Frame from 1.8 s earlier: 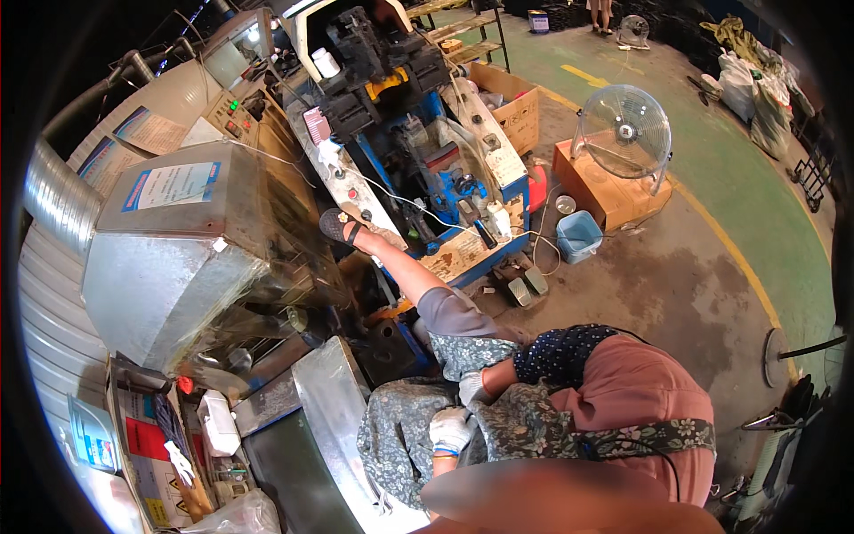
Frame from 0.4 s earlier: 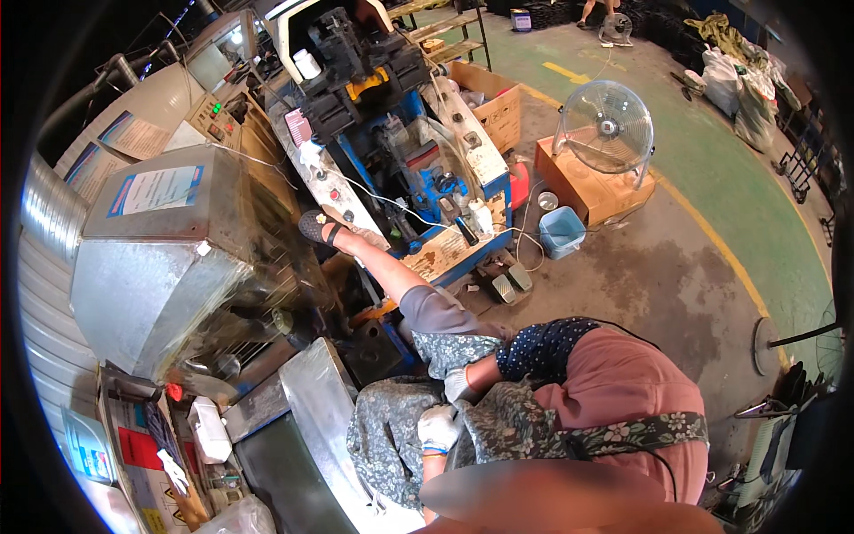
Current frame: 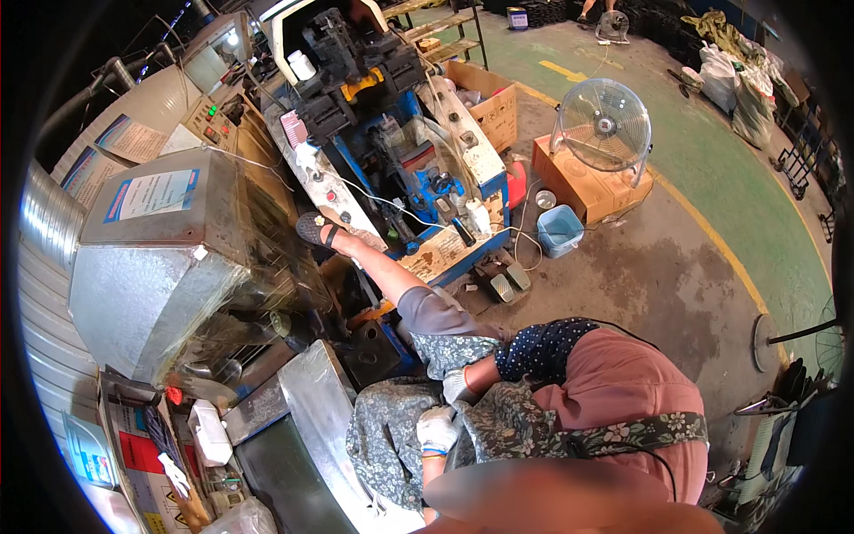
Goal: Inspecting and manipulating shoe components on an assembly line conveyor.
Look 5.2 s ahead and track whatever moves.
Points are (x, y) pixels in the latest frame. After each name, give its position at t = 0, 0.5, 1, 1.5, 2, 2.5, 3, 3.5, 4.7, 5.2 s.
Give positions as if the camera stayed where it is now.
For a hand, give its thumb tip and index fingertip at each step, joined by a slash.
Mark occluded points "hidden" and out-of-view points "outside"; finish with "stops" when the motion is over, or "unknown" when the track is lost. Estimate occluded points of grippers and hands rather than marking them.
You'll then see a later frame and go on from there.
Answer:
right hand: (462, 411)/(458, 403) (461, 409)/(459, 403) (461, 410)/(458, 404) (460, 413)/(456, 406) (460, 414)/(455, 407) (463, 411)/(460, 404) (454, 406)/(451, 400) (561, 484)/(539, 490) (553, 475)/(567, 502) (409, 368)/(397, 359)

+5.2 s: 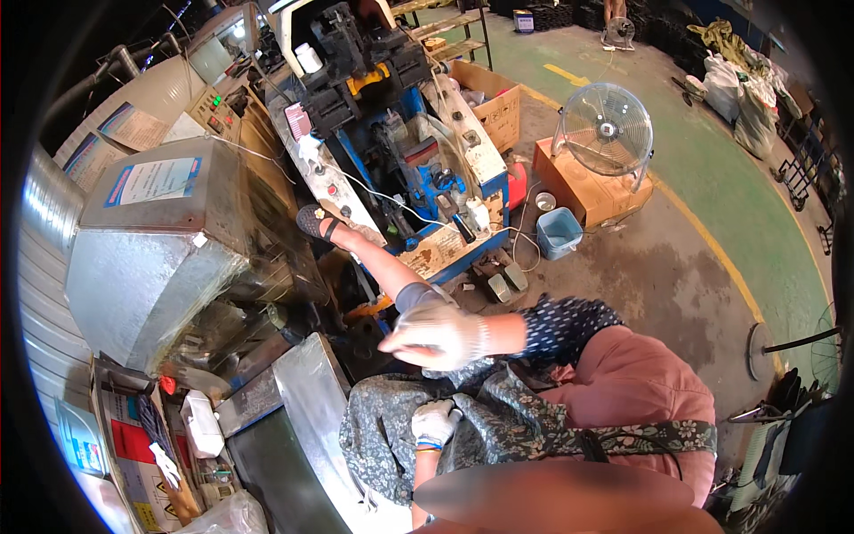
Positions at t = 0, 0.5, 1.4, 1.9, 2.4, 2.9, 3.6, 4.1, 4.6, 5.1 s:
left hand: (459, 411)/(450, 408) (457, 409)/(449, 405) (457, 411)/(448, 409) (458, 410)/(449, 409) (458, 411)/(449, 411) (458, 411)/(448, 410) (458, 411)/(448, 411) (458, 411)/(448, 411) (458, 409)/(449, 409) (370, 513)/(365, 511)
right hand: (406, 360)/(395, 351) (450, 400)/(440, 398) (446, 403)/(431, 399) unknown

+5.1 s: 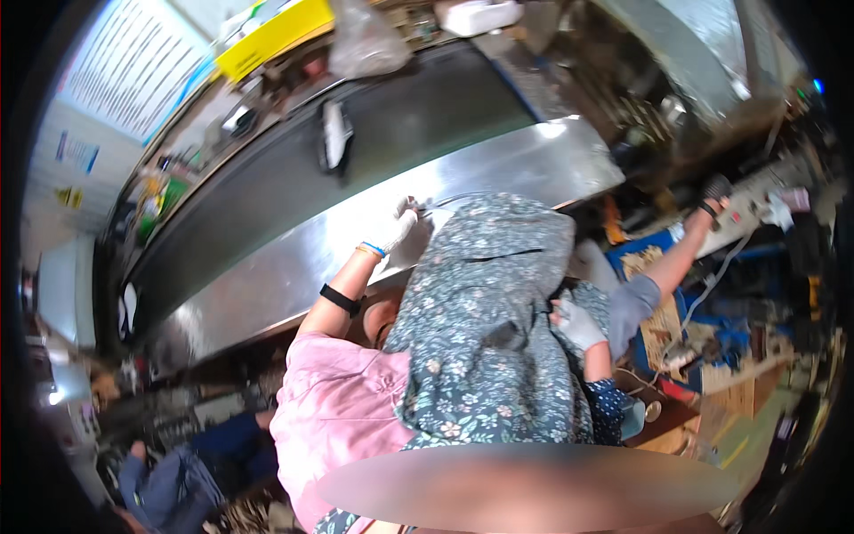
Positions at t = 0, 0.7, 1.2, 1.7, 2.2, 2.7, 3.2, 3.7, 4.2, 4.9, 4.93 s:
black shoe upper on a last with white insole: (334, 136) (362, 131) (602, 266) (582, 366) (570, 334) (550, 313) (562, 302) (540, 290) (540, 305) stops
left hand: (415, 216)/(412, 207) (402, 134)/(397, 130) (498, 246)/(499, 242) (581, 243)/(590, 254) (544, 250)/(545, 221) (545, 260)/(550, 242) (540, 235)/(554, 233) (513, 270)/(513, 247) (555, 229)/(558, 239) (544, 255)/(546, 240) (545, 255)/(547, 239)
right hand: (553, 317)/(554, 303) (554, 317)/(557, 304) (625, 225)/(637, 204) (569, 306)/(579, 284) (558, 311)/(562, 315) (545, 290)/(551, 297) (551, 298)/(556, 290) (530, 292)/(554, 276) (578, 266)/(561, 260) (566, 252)/(556, 243) (564, 252)/(556, 243)

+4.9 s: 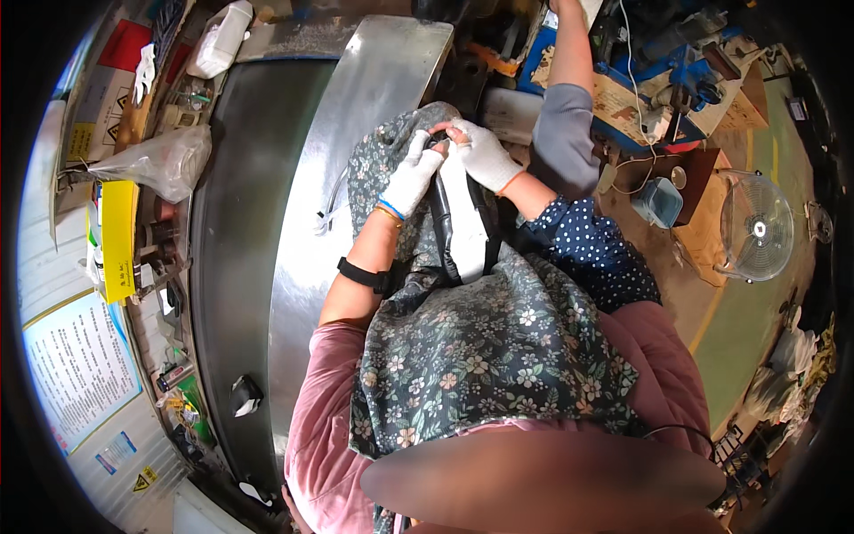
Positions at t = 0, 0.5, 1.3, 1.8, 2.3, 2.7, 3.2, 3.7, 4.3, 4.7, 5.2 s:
black shoe upper on a last with white insole: (463, 214) (420, 235) outside outside stops
black shoe upper on a last with white insole: (246, 395) (246, 395) (246, 395) (246, 395) (246, 395) (240, 368) (266, 354) (291, 262) (283, 191) (400, 128) (562, 199)
left hand: (436, 153)/(430, 135) (375, 143)/(405, 156) (336, 7)/outside (424, 2)/outside (321, 123)/(304, 114) (258, 350)/(252, 364) (258, 332)/(257, 333) (279, 246)/(271, 235) (298, 204)/(297, 203) (400, 212)/(376, 169) (503, 111)/(516, 117)
right hand: (448, 135)/(436, 133) (419, 249)/(397, 185) (506, 166)/(502, 157) (507, 184)/(504, 172) (513, 165)/(502, 161) (509, 155)/(506, 147) (517, 143)/(515, 138) (532, 151)/(527, 144) (533, 150)/(530, 143) (499, 104)/(497, 51) (537, 177)/(532, 143)

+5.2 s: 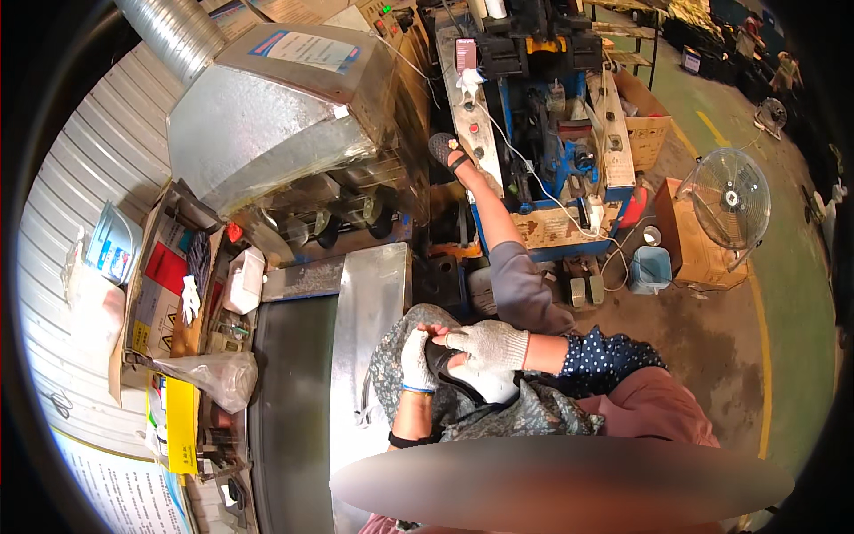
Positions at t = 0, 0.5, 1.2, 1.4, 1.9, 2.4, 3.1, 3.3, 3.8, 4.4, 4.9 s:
black shoe upper on a last with white insole: (467, 374) (494, 363) (426, 359) (425, 359) (415, 357) (396, 362) (403, 366) (395, 363) (384, 357) (392, 383) (327, 225)
left hand: (418, 327)/(432, 327) (419, 338)/(430, 332) (425, 352)/(417, 341) (423, 348)/(416, 333) (395, 349)/(405, 332) (412, 376)/(410, 369) (426, 343)/(424, 332) (423, 348)/(422, 336) (445, 362)/(423, 335) (325, 418)/(337, 412) (322, 248)/(319, 244)
right hand: (453, 366)/(438, 343) (453, 367)/(436, 343) (453, 358)/(467, 363) (447, 354)/(463, 350) (452, 356)/(456, 342) (446, 371)/(443, 344) (422, 331)/(413, 340) (421, 331)/(418, 340) (426, 352)/(413, 332) (470, 345)/(462, 339) (472, 320)/(466, 318)

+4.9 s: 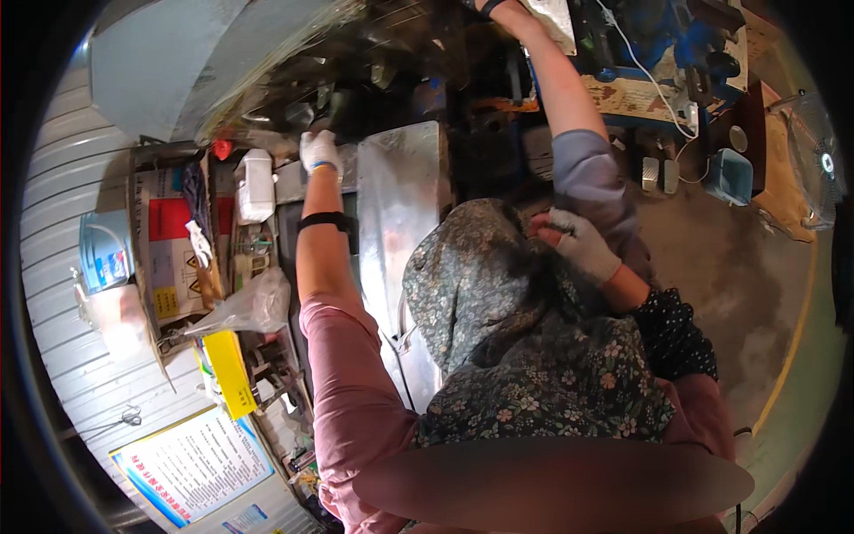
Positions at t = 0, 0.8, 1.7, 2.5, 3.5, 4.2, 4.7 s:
black shoe upper on a last with white insole: (320, 117) (293, 171) (293, 171) (293, 171) (293, 171) hidden hidden
left hand: (331, 133)/(326, 127) (548, 260)/(534, 242) (544, 260)/(532, 239) (543, 266)/(531, 248) (540, 269)/(527, 250) (537, 266)/(529, 248) (533, 266)/(527, 249)
right hand: (540, 235)/(533, 226) (529, 235)/(537, 230) (534, 254)/(532, 243) (533, 256)/(529, 245) (530, 257)/(529, 245) (526, 258)/(528, 250) (528, 266)/(529, 251)

